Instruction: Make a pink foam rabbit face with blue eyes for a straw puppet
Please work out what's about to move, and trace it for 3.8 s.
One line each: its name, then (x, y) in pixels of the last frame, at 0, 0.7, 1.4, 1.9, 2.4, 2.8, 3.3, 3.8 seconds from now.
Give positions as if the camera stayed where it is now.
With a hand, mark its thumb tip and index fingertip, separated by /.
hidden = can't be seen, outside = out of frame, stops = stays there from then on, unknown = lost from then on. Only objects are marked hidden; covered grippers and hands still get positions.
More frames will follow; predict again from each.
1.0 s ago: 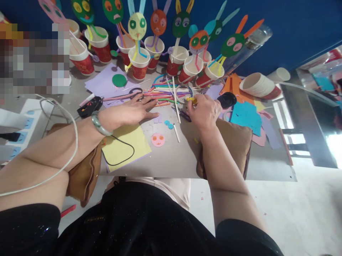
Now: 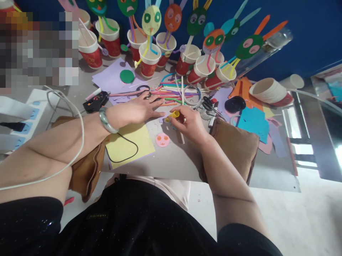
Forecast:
yellow glue stick: (173, 116) (172, 115) (177, 113) (175, 115) (183, 108) (176, 112) (174, 112) (172, 113)
right hand: (170, 117)/(168, 114) (167, 117)/(168, 118) (171, 113)/(172, 115) (168, 117)/(172, 120) (179, 107)/(177, 110) (170, 113)/(171, 114) (168, 113)/(170, 116) (166, 114)/(168, 117)

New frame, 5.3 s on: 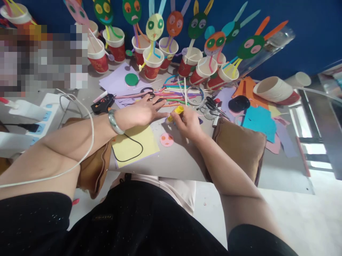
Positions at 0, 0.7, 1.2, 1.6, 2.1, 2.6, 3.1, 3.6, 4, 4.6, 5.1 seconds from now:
yellow glue stick: (176, 112) (174, 113) (172, 114) (179, 110) (176, 114) (179, 113) (169, 120) (169, 120) (171, 124) (177, 116) (175, 115)
right hand: (170, 113)/(174, 117) (168, 113)/(172, 116) (166, 114)/(172, 119) (173, 109)/(177, 112) (170, 111)/(173, 116) (172, 113)/(173, 119) (169, 119)/(166, 122) (169, 120)/(166, 122) (170, 125)/(169, 127) (166, 119)/(170, 118) (165, 119)/(172, 121)

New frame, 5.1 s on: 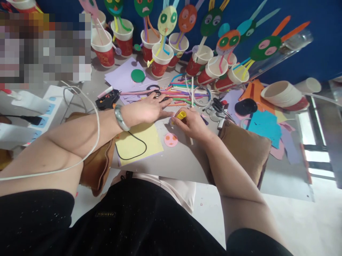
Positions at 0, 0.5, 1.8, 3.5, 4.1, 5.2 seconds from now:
yellow glue stick: (181, 115) (180, 114) (187, 113) (194, 109) (237, 93) (220, 102)
right hand: (171, 118)/(178, 121) (171, 113)/(176, 118) (175, 114)/(183, 118) (181, 109)/(188, 114) (230, 89)/(223, 94) (205, 103)/(212, 105)

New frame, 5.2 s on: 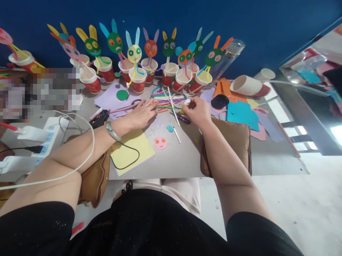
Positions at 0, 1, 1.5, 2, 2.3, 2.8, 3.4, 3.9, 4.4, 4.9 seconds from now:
pink foam rabbit face: (160, 143) (160, 143) (160, 143) (160, 143) (160, 143) (160, 143) (160, 143) (161, 143) (161, 143) (165, 129)
lilac foam rabbit ear: (159, 124) (159, 124) (161, 124) (162, 121) (163, 121) (165, 116) (173, 108) stops
left hand: (153, 117)/(155, 117) (154, 119)/(155, 118) (159, 119)/(160, 120) (162, 120)/(160, 121) (162, 118)/(160, 121) (163, 114)/(154, 118) (161, 122)/(162, 121) (162, 141)/(156, 135) (164, 142)/(157, 138) (170, 130)/(166, 121)
right hand: (183, 106)/(189, 107) (167, 116)/(169, 118) (161, 123)/(163, 123) (162, 121)/(165, 124) (162, 122)/(166, 125) (165, 114)/(167, 119) (172, 107)/(174, 112) (174, 105)/(177, 111) stops

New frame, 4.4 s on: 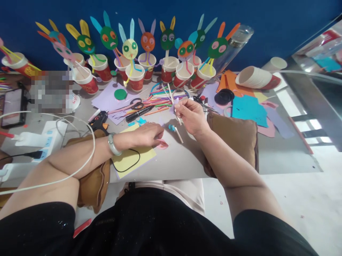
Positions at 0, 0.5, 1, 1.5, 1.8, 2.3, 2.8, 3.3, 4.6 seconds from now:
pink foam rabbit face: (162, 144) (165, 130) (166, 127) (168, 129) (169, 127) (169, 128) (169, 127) (168, 127) (156, 104)
lilac foam rabbit ear: (175, 105) (175, 107) (170, 113) (170, 115) (169, 115) (171, 113) (169, 115) (169, 115) (149, 90)
left hand: (165, 142)/(157, 139) (171, 130)/(166, 121) (171, 125)/(161, 121) (174, 128)/(165, 124) (174, 125)/(165, 128) (172, 128)/(165, 128) (175, 126)/(163, 128) (175, 125)/(162, 129) (159, 97)/(149, 103)
right hand: (174, 103)/(178, 109) (173, 102)/(177, 108) (169, 108)/(172, 113) (171, 111)/(170, 113) (173, 110)/(173, 114) (168, 109)/(173, 114) (166, 111)/(171, 116) (166, 112)/(171, 116) (165, 116)/(165, 116)

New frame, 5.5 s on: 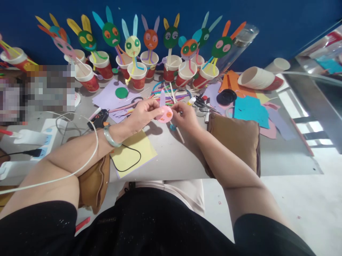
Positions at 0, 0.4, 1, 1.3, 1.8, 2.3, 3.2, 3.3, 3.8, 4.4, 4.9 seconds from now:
pink foam rabbit face: (165, 114) (166, 118) (166, 118) (167, 119) (167, 120) (167, 121) (164, 124) stops
lilac foam rabbit ear: (162, 98) (164, 104) (164, 103) (165, 104) (165, 105) (165, 106) (162, 111) stops
left hand: (166, 110)/(159, 113) (167, 115)/(159, 115) (167, 115)/(159, 116) (169, 117)/(160, 117) (168, 118)/(159, 118) (169, 118)/(159, 119) (170, 122)/(164, 120) (171, 122)/(163, 120) (173, 120)/(165, 119) (173, 120)/(165, 118) (169, 121)/(165, 121)
right hand: (169, 111)/(169, 112) (173, 107)/(177, 103) (174, 108)/(179, 100) (173, 107)/(179, 100) (173, 108)/(178, 101) (169, 113)/(176, 102) (165, 117)/(173, 105) (165, 117)/(173, 105) (164, 116)/(172, 104) (163, 118)/(172, 104) (170, 111)/(175, 102)

